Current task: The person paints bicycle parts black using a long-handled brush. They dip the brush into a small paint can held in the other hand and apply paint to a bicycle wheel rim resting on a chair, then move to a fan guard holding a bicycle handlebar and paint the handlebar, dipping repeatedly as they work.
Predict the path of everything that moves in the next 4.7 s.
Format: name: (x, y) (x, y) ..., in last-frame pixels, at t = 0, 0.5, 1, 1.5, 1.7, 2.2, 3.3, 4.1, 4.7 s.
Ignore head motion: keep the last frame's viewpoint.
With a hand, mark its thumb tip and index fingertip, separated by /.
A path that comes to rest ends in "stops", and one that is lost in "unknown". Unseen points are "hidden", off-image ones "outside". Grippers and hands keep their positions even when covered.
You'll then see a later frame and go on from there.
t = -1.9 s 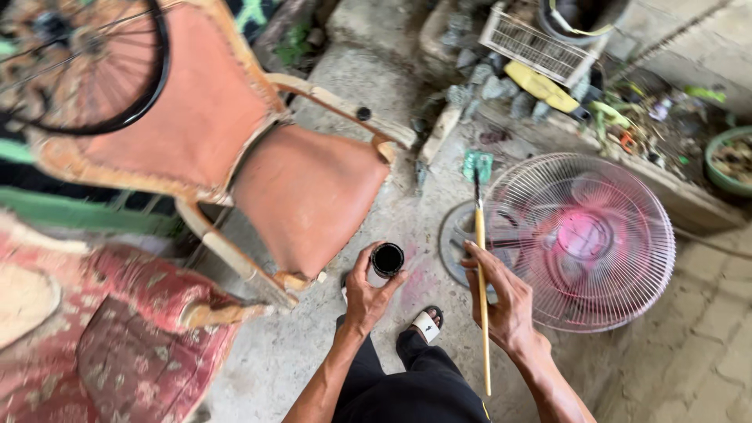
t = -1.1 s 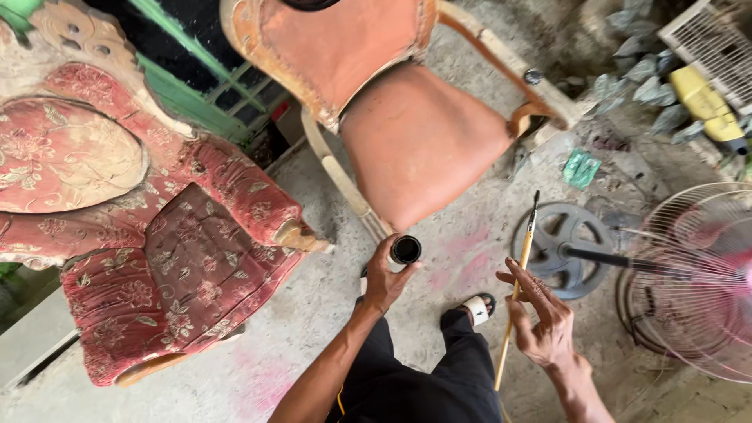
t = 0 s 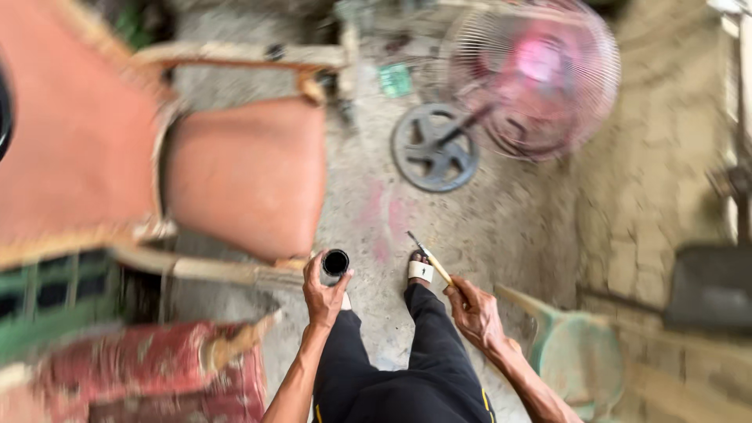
small can of black paint: (335, 263) (488, 300) (751, 375) outside outside outside outside hidden hidden
long wooden-handled paintbrush: (444, 274) (555, 349) outside outside outside outside outside hidden hidden
left hand: (354, 265)/(327, 243) (488, 314)/(486, 279) (724, 386)/(742, 352) outside outside outside outside (711, 199)/(686, 169) (615, 181)/(593, 160)
right hand: (451, 289)/(451, 277) (545, 366)/(560, 350) outside outside outside outside outside (740, 178)/(743, 177) (632, 166)/(631, 166)

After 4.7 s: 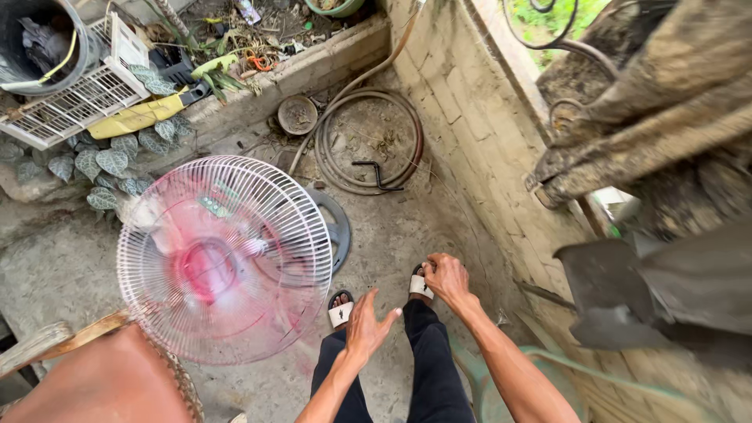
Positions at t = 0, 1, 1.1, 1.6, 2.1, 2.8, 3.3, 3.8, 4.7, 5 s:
black bent bicycle handlebar: (377, 175) (377, 175) (377, 175) (378, 174) (372, 175) (395, 198) (332, 242) (231, 297) (189, 276) (193, 274)
left hand: (402, 307)/(376, 282) (375, 265)/(351, 251) (370, 267)/(344, 250) (339, 278)/(319, 263) unknown
right hand: (421, 261)/(426, 253) (393, 201)/(398, 192) (388, 197)/(392, 184) (381, 188)/(380, 172) (368, 174)/(368, 181) (405, 236)/(401, 232) (363, 306)/(355, 295) (301, 323)/(276, 315) (247, 278)/(233, 269) (258, 273)/(235, 261)

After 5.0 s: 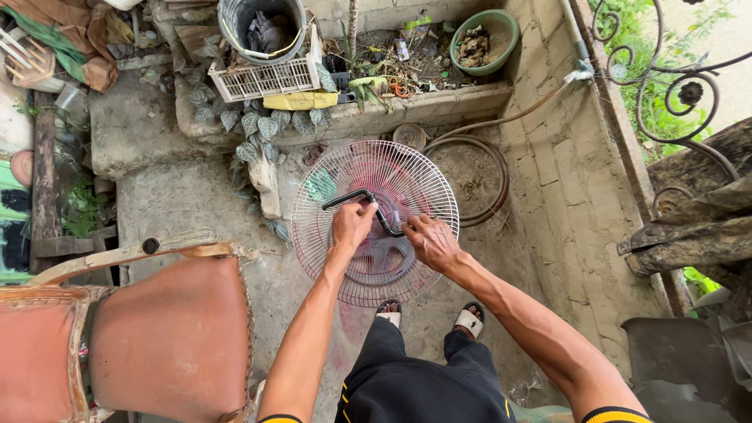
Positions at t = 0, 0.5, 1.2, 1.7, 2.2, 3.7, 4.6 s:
small can of black paint: hidden hidden outside outside outside outside (434, 259)
long wooden-handled paintbrush: hidden hidden hidden outside outside outside (611, 314)
left hand: (385, 195)/(371, 213) (379, 208)/(366, 200) (535, 237)/(523, 237) outside outside outside (453, 276)/(430, 240)
right hand: (412, 234)/(397, 220) (422, 232)/(418, 211) (631, 301)/(649, 296) outside outside outside (604, 297)/(587, 289)

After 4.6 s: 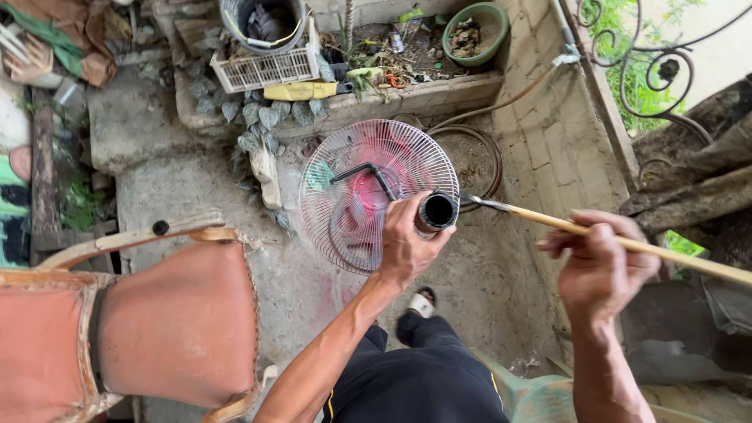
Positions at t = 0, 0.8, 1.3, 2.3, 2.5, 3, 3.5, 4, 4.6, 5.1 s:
small can of black paint: (436, 214) (411, 213) (393, 208) (360, 199) (360, 208) (357, 211) stops
long wooden-handled paintbrush: (605, 239) (520, 207) (476, 199) (504, 230) (483, 247) (445, 256) (444, 250) (449, 242) (459, 234) (456, 231)
left hand: (455, 228)/(432, 193) (426, 224)/(407, 192) (404, 221)/(388, 186) (376, 211)/(356, 181) (375, 220)/(357, 190) (372, 222)/(354, 194) stops
right hand: (598, 224)/(582, 220) (454, 203)/(460, 195) (416, 197)/(423, 193) (466, 208)/(463, 204) (450, 229)/(451, 220) (420, 237)/(420, 226) (420, 232)/(421, 224) (422, 225)/(424, 219) (431, 219)/(431, 214) (428, 217)/(429, 212)

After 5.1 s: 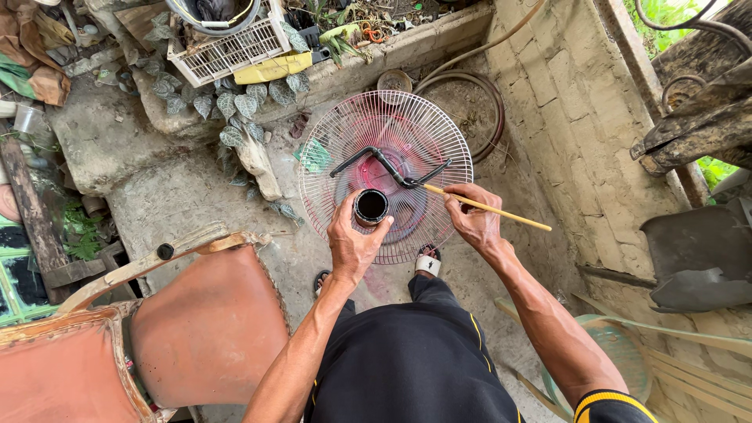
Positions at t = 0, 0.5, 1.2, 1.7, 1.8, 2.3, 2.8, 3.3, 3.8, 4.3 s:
small can of black paint: (370, 208) (374, 207) (372, 208) (375, 208) (374, 208) (377, 208) (388, 199) (397, 180) (396, 176) (395, 173)
long wooden-handled paintbrush: (479, 206) (459, 223) (467, 225) (475, 222) (484, 218) (493, 202) (531, 203) (474, 175) (495, 173) (531, 177)
left hand: (390, 218)/(365, 191) (393, 219)/(367, 191) (392, 219)/(366, 192) (394, 219)/(368, 190) (394, 218)/(368, 189) (397, 219)/(371, 190) (406, 210)/(383, 178) (417, 189)/(393, 154) stops
right hand: (447, 195)/(446, 189) (435, 209)/(430, 202) (445, 211)/(440, 203) (451, 209)/(448, 201) (456, 204)/(454, 196) (461, 191)/(457, 187) (464, 190)/(460, 186) (427, 174)/(429, 168) (444, 167)/(447, 165) (489, 167)/(484, 170)

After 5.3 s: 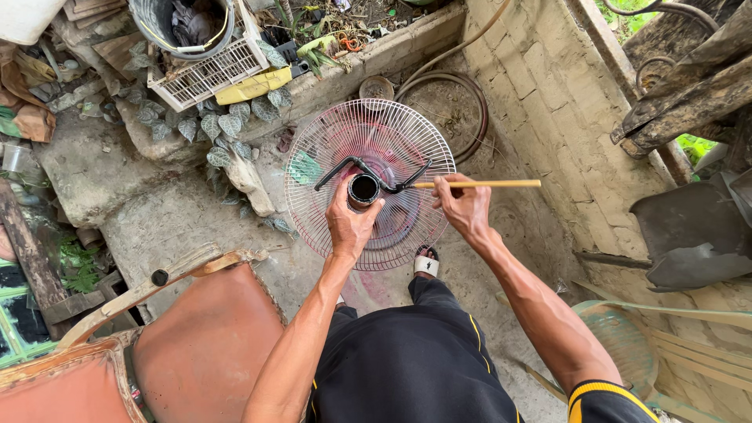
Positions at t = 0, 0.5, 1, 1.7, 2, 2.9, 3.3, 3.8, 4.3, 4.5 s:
long wooden-handled paintbrush: (468, 184) (483, 136) (485, 133) (492, 121) (490, 124) (506, 136) (502, 141) (478, 165) (477, 172) (501, 167)
right hand: (439, 174)/(438, 175) (450, 141)/(450, 150) (453, 139)/(453, 147) (458, 127)/(457, 134) (456, 131)/(456, 137) (471, 136)/(469, 142) (472, 139)/(469, 144) (444, 163)/(442, 167) (444, 169)/(442, 171) (461, 165)/(458, 166)

